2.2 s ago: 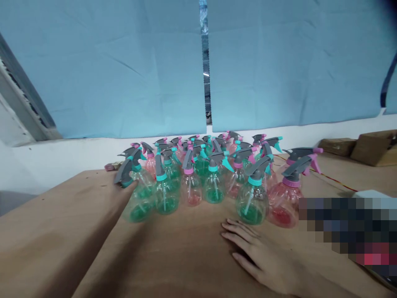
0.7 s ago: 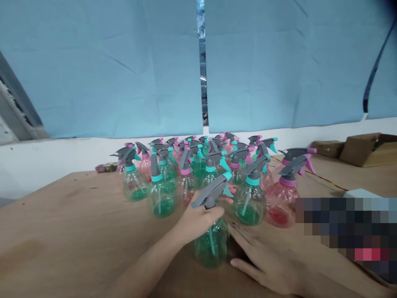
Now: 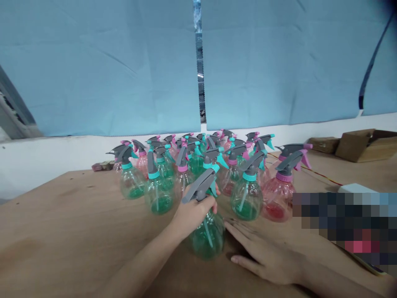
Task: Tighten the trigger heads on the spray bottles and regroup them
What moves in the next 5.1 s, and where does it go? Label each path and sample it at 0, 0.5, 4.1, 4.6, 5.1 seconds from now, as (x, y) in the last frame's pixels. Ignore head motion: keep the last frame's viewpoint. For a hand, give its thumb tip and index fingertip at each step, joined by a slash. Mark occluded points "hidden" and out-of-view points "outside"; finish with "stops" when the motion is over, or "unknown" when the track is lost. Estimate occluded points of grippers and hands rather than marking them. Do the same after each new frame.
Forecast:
green spray bottle with teal collar: (206, 222) (207, 222) (130, 188) stops

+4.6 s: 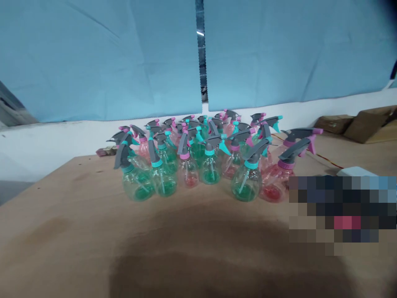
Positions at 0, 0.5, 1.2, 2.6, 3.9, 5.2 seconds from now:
green spray bottle with teal collar: (247, 177) (247, 177) (247, 177) (211, 203) (207, 197) (208, 197)

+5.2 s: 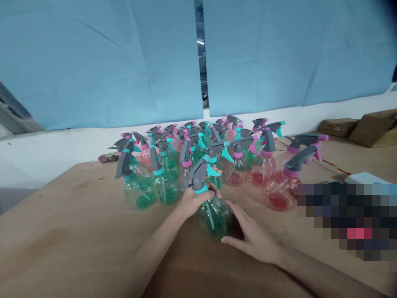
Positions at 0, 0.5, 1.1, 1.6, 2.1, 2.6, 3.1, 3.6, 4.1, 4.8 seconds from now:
green spray bottle with teal collar: (211, 207) (211, 207) (212, 208) (212, 206) (192, 218) (170, 204) stops
pink spray bottle with grey trigger head: (283, 185) (283, 185) (283, 185) (283, 185) (283, 185) (283, 185) (282, 185) (259, 200) (230, 216) (219, 215)
left hand: (218, 193)/(224, 179) (217, 193)/(224, 182) (218, 193)/(223, 191) (220, 193)/(225, 195) (202, 208)/(198, 187) (168, 200)/(166, 189) (185, 221)/(181, 208) (237, 216)/(238, 192) (236, 211)/(224, 176) (221, 203)/(224, 198)
right hand: (224, 237)/(222, 200) (225, 237)/(223, 201) (225, 238)/(222, 201) (225, 237)/(222, 200) (226, 236)/(217, 208) (228, 232)/(216, 209) (287, 173)/(324, 154) (259, 195)/(265, 179) (230, 243)/(229, 196) (229, 253)/(229, 200)

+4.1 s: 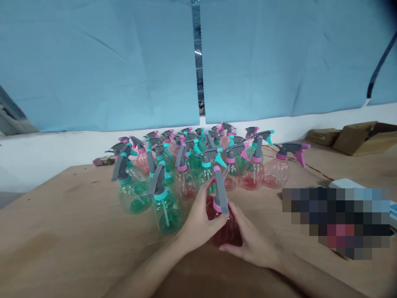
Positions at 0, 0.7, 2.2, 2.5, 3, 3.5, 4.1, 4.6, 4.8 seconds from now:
pink spray bottle with grey trigger head: (223, 220) (212, 220) (211, 221) (211, 219) (211, 219) (212, 221) (213, 222) (200, 208) (196, 203)
left hand: (227, 214)/(217, 180) (214, 206)/(216, 202) (212, 201)/(215, 202) (214, 201)/(215, 200) (214, 202)/(215, 202) (213, 202)/(217, 202) (214, 203)/(218, 204) (207, 193)/(200, 175) (202, 188)/(190, 170)
right hand: (222, 245)/(222, 200) (221, 257)/(221, 204) (224, 259)/(218, 205) stops

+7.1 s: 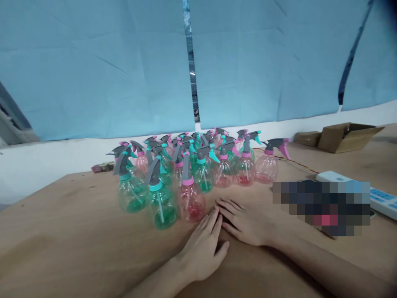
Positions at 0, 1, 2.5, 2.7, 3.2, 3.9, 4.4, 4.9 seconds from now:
pale pink spray bottle with grey trigger head: (267, 164) (289, 158) (221, 216) (220, 216) (222, 216) (223, 216) (221, 216) (232, 209)
left hand: (227, 244)/(223, 215) (226, 242)/(223, 213) (228, 199)/(234, 206) (226, 196)/(231, 193) (227, 197)/(233, 201) (228, 197)/(234, 203) (226, 195)/(233, 191) (238, 216)/(222, 178)
right hand: (224, 223)/(216, 210) (322, 142)/(313, 144) (227, 215)/(217, 212) (228, 216)/(217, 212) (230, 216)/(220, 216) (231, 217)/(224, 221) (233, 207)/(220, 201) (233, 231)/(225, 188)

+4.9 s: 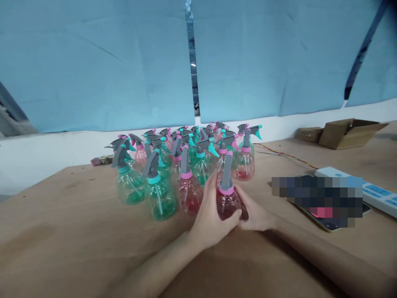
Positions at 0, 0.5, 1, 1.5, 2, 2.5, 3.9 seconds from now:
pale pink spray bottle with grey trigger head: (229, 203) (285, 150) (271, 160) (268, 160) stops
left hand: (235, 210)/(219, 173) (233, 235)/(238, 217) (234, 235)/(238, 218) (234, 235)/(239, 219) (224, 225)/(225, 207) (219, 233)/(224, 212) (219, 233)/(225, 215)
right hand: (229, 224)/(222, 182) (272, 156)/(293, 139) (260, 162)/(276, 153) (259, 162)/(283, 149) (222, 211)/(215, 197) (222, 220)/(215, 199) (246, 153)/(250, 147)

